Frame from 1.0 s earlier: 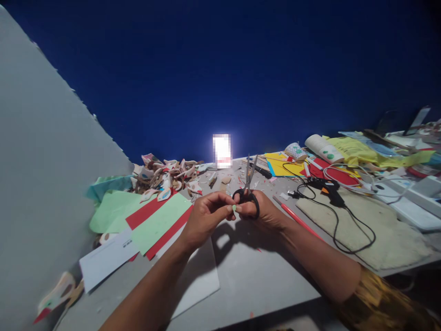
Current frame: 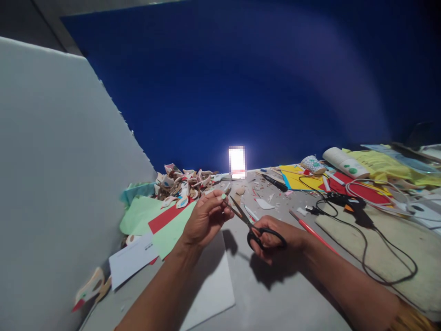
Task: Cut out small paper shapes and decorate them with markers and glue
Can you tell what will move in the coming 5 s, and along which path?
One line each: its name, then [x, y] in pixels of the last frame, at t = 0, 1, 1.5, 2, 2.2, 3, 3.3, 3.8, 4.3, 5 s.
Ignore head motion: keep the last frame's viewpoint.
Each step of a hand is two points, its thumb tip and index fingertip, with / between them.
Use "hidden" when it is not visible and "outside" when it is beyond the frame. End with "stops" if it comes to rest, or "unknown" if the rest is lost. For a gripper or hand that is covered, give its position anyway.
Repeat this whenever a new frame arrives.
black-handled scissors: [251, 227] [252, 225] [251, 226] [250, 227] [250, 226] [262, 203] [261, 203] [267, 196] stops
tiny light green paper piece: [224, 196] [230, 202] [232, 208] [232, 209] [231, 209] [242, 218] [247, 221] [252, 218] [251, 218] [248, 218]
left hand: [227, 199]/[223, 197] [235, 202]/[230, 202] [234, 206]/[231, 204] [234, 207]/[229, 206] [234, 208]/[229, 207] [246, 218]/[240, 217] [250, 223]/[246, 225] [249, 214]/[244, 218] [255, 220]/[248, 224] [252, 218]/[245, 220]
right hand: [258, 243]/[262, 257] [260, 236]/[260, 255] [263, 235]/[257, 258] [258, 241]/[259, 258] [258, 240]/[258, 258] [248, 224]/[248, 214] [248, 225]/[249, 215] [251, 216]/[253, 210] [251, 218]/[253, 210] [250, 212]/[254, 208]

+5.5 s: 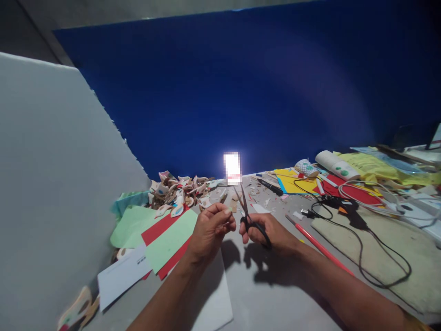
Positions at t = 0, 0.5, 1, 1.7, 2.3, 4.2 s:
black-handled scissors: [247, 217] [240, 228] [236, 230] [238, 230] [239, 230] hidden
tiny light green paper piece: [230, 213] [229, 211] [226, 211] [227, 211] [225, 210] [224, 226]
left hand: [235, 212]/[228, 216] [232, 207]/[225, 215] [229, 208]/[224, 215] [230, 209]/[226, 214] [229, 211]/[225, 215] [226, 229]/[222, 232]
right hand: [240, 234]/[244, 238] [235, 245]/[245, 249] [228, 243]/[239, 251] [233, 252]/[244, 254] [237, 249]/[248, 255] unknown

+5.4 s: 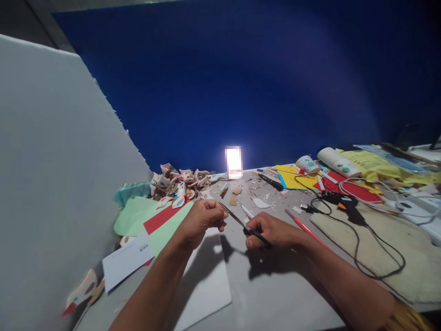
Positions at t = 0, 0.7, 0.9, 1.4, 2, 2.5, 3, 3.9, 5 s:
black-handled scissors: [244, 225] [242, 217] [241, 213] [234, 210] [235, 217] stops
tiny light green paper piece: [225, 214] [239, 210] [233, 204] [218, 195] [227, 199] [245, 212] [247, 214] [245, 216] hidden
left hand: [227, 217]/[222, 218] [244, 209]/[237, 211] [238, 203]/[236, 206] [222, 193]/[218, 198] [231, 200]/[228, 203] [244, 210]/[242, 213] [247, 214]/[244, 220] [247, 213]/[243, 218] [236, 209]/[232, 211]
right hand: [245, 248]/[260, 247] [235, 231]/[240, 234] [235, 225]/[237, 233] [240, 224]/[240, 223] [238, 220]/[236, 223] [244, 207]/[245, 211] [246, 206]/[248, 212] [246, 214]/[246, 216] [282, 199]/[285, 205]

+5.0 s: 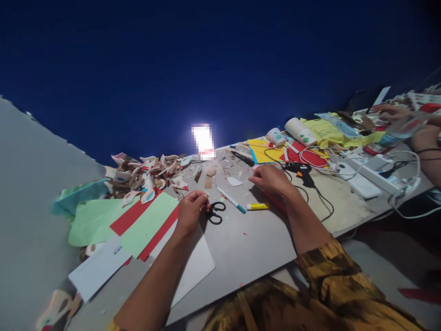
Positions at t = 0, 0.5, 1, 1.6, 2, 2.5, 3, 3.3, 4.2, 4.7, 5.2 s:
white teardrop paper cutout: [234, 181] [234, 181] [232, 182] [220, 192] [218, 205] [219, 214] stops
yellow glue stick: [258, 206] [258, 206] [258, 206] [258, 206] [258, 206] [255, 208] [218, 196] [214, 197] [212, 193] [213, 195] [211, 197]
left hand: [210, 197]/[206, 198] [180, 186]/[176, 188] [193, 190]/[190, 191] [207, 197]/[206, 199] [205, 195]/[205, 196] [208, 195]/[205, 195] [206, 196]/[204, 196] [207, 196]/[207, 196] [210, 198]/[212, 194] stops
right hand: [252, 177]/[256, 182] [246, 168]/[248, 174] [235, 184]/[238, 182] [222, 196]/[225, 198] [220, 212]/[221, 208] [260, 209]/[259, 205] [224, 196]/[226, 196] [220, 199]/[221, 199] [225, 192]/[221, 193] [224, 194]/[219, 196] [220, 197]/[215, 193]

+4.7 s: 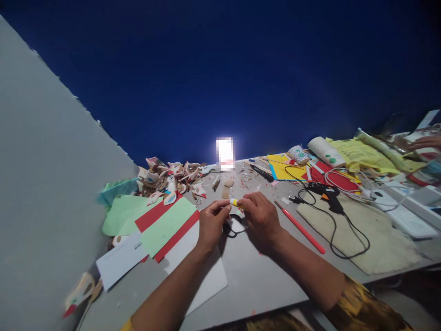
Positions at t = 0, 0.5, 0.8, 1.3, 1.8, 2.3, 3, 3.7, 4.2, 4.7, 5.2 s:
white teardrop paper cutout: [236, 225] [236, 225] [236, 225] [236, 225] [236, 225] [236, 225] [234, 222] [238, 214] [237, 208] [235, 212] [234, 214]
left hand: [232, 207]/[231, 203] [229, 205]/[229, 203] [229, 206]/[228, 206] [230, 207]/[228, 206] [228, 205]/[227, 206] [228, 209]/[226, 210] [221, 203]/[218, 203] [234, 217]/[233, 213] [227, 210]/[233, 206] [235, 210]/[230, 213] [233, 210]/[229, 216]
right hand: [243, 205]/[237, 206] [239, 207]/[234, 203] [238, 210]/[232, 205] [237, 211]/[233, 206] [239, 209]/[236, 206] [242, 205]/[241, 204] [234, 227]/[242, 221] [240, 210]/[242, 215] [241, 206]/[242, 211] [238, 211]/[239, 215] [236, 212]/[238, 216]

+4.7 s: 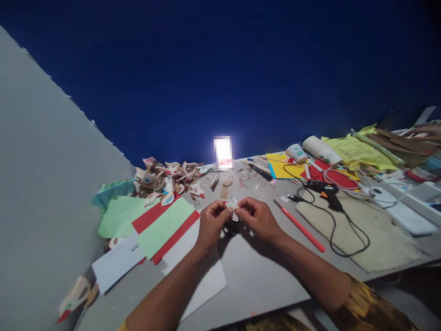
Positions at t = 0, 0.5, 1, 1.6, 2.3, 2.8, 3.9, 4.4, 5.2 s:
white teardrop paper cutout: [233, 211] [232, 214] [234, 210] [233, 213] [231, 211] [232, 212] [240, 199] stops
left hand: [233, 209]/[229, 213] [231, 210]/[227, 216] [233, 208]/[231, 213] [230, 207]/[228, 209] [229, 206]/[228, 212] [230, 206]/[227, 212] [219, 196]/[220, 195] [241, 231]/[243, 230] [230, 209]/[229, 209]
right hand: [236, 210]/[237, 214] [235, 212]/[237, 216] [237, 209]/[240, 212] [236, 211]/[237, 215] [236, 214]/[234, 213] [235, 217]/[235, 217] [244, 202]/[243, 202] [248, 199]/[247, 201] [247, 199]/[246, 201]

